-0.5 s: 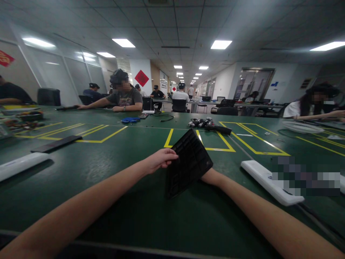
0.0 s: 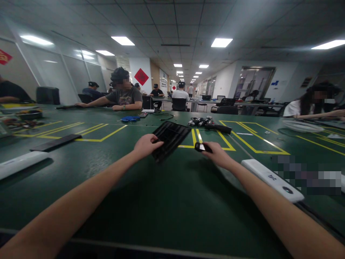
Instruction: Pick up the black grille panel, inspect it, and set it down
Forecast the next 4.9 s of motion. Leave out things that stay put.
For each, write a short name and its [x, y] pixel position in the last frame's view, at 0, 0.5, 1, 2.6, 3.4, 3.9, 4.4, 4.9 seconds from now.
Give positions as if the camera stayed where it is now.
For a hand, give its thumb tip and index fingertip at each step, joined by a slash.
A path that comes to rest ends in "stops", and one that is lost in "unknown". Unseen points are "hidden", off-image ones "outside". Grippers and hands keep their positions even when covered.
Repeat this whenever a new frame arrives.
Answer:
black grille panel: [170, 140] [129, 143] [125, 143] [128, 144] [186, 151] [192, 164] stops
small black module with white label: [203, 147] [218, 150] [219, 152] [217, 151] hidden hidden hidden hidden
left hand: [163, 143]/[157, 143] [134, 142]/[126, 145] [164, 153]/[166, 156] [131, 135]/[127, 140] [176, 152]/[173, 149] [182, 165]/[180, 159] [174, 152]/[170, 156] [177, 160]/[175, 159]
right hand: [203, 153]/[201, 145] [216, 152]/[219, 151] [185, 164]/[187, 149] [216, 151]/[220, 152] [192, 162]/[189, 152] [187, 168]/[180, 160] [186, 169]/[180, 157] [186, 168]/[179, 161]

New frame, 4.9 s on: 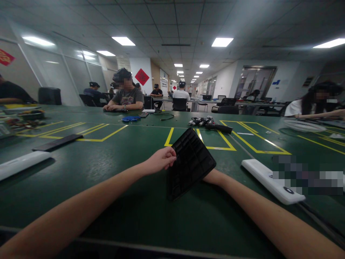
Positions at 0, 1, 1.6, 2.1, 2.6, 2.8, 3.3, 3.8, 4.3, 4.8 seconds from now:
black grille panel: [191, 163] [190, 164] [190, 164] [173, 143] [118, 144] [120, 144] [111, 145] stops
small black module with white label: hidden hidden hidden [195, 151] [220, 149] [220, 149] [219, 152] [219, 152] [219, 152] [214, 150]
left hand: [176, 159]/[175, 158] [179, 158]/[175, 161] [178, 162]/[176, 157] [163, 148]/[160, 146] [124, 144]/[114, 147] [124, 140]/[119, 144] [157, 149]/[158, 147] [176, 172]/[176, 161] [154, 149]/[151, 150] unknown
right hand: [186, 168]/[178, 160] [185, 169]/[178, 161] [185, 168]/[178, 158] [197, 157]/[195, 149] [220, 152]/[224, 151] [217, 151]/[223, 147] [188, 166]/[187, 159] [187, 167]/[186, 161] [218, 146]/[222, 138] [219, 148]/[222, 151]

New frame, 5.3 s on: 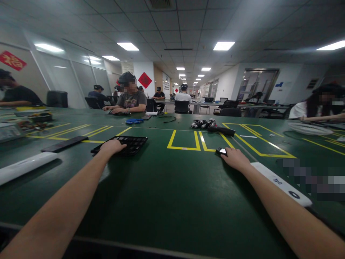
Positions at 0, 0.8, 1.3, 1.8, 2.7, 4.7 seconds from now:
black grille panel: [123, 145] [195, 147] [199, 156] [199, 156] [195, 157] hidden
left hand: [128, 145]/[118, 146] [190, 151]/[186, 149] [183, 154]/[184, 151] [184, 155]/[183, 155] [185, 155]/[184, 155] unknown
right hand: [222, 154]/[225, 153] [197, 161]/[195, 151] [197, 160]/[189, 151] [196, 161]/[188, 151] [193, 162]/[185, 153] [217, 152]/[221, 151]

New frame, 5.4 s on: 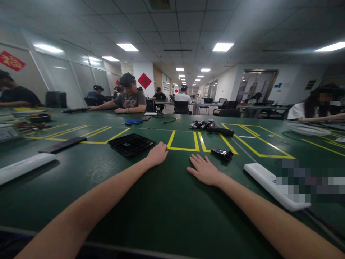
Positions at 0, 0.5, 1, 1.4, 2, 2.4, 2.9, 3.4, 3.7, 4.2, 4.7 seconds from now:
black grille panel: [132, 144] [132, 144] [132, 144] [132, 144] [154, 140] [195, 151] [194, 160] stops
small black module with white label: [222, 154] [222, 154] [222, 154] [218, 151] [209, 148] [209, 154] hidden hidden hidden hidden hidden
left hand: [168, 151]/[167, 150] [190, 173]/[187, 160] [163, 153]/[160, 154] [135, 134]/[134, 136] [149, 143]/[146, 145] [189, 153]/[187, 151] [182, 156]/[181, 153] [181, 155]/[179, 155] [179, 159]/[182, 159] [183, 158]/[182, 159] [183, 156]/[182, 157]
right hand: [187, 168]/[189, 158] [188, 168]/[189, 151] [216, 150]/[221, 141] [215, 151]/[220, 143] [209, 153]/[209, 146] [199, 161]/[196, 150] [192, 163]/[185, 155] stops

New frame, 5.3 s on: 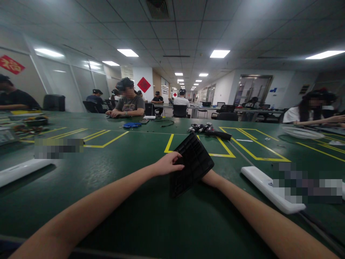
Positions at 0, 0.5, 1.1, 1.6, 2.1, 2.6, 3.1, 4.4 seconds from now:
black grille panel: [191, 164] [133, 145] [121, 149] [121, 149] [121, 149] [121, 149] [126, 149] [196, 167]
left hand: [184, 169]/[182, 160] [138, 144]/[130, 149] [159, 153]/[161, 154] [182, 177]/[180, 165] [160, 153]/[154, 151] [136, 138]/[138, 138] [131, 147]/[123, 150] [187, 168]/[185, 162]
right hand: [188, 169]/[180, 160] [215, 156]/[216, 152] [187, 168]/[190, 154] [184, 175]/[184, 166] [215, 157]/[219, 152] [215, 158]/[218, 154] [213, 159]/[214, 154] [193, 171]/[185, 163]

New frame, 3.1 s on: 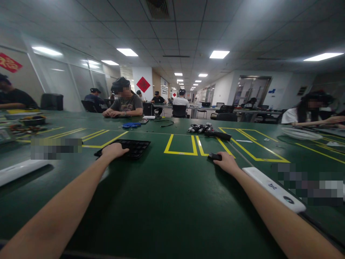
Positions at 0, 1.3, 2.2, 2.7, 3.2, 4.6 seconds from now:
black grille panel: [126, 150] [198, 168] [197, 168] [196, 169] [194, 169] hidden
left hand: [131, 147]/[123, 151] [189, 170]/[186, 163] [184, 164]/[184, 163] [182, 165]/[179, 168] [181, 165]/[181, 166] unknown
right hand: [215, 160]/[216, 155] [195, 173]/[187, 164] [194, 171]/[185, 163] [193, 172]/[184, 163] [192, 173]/[183, 163] [219, 158]/[222, 157]

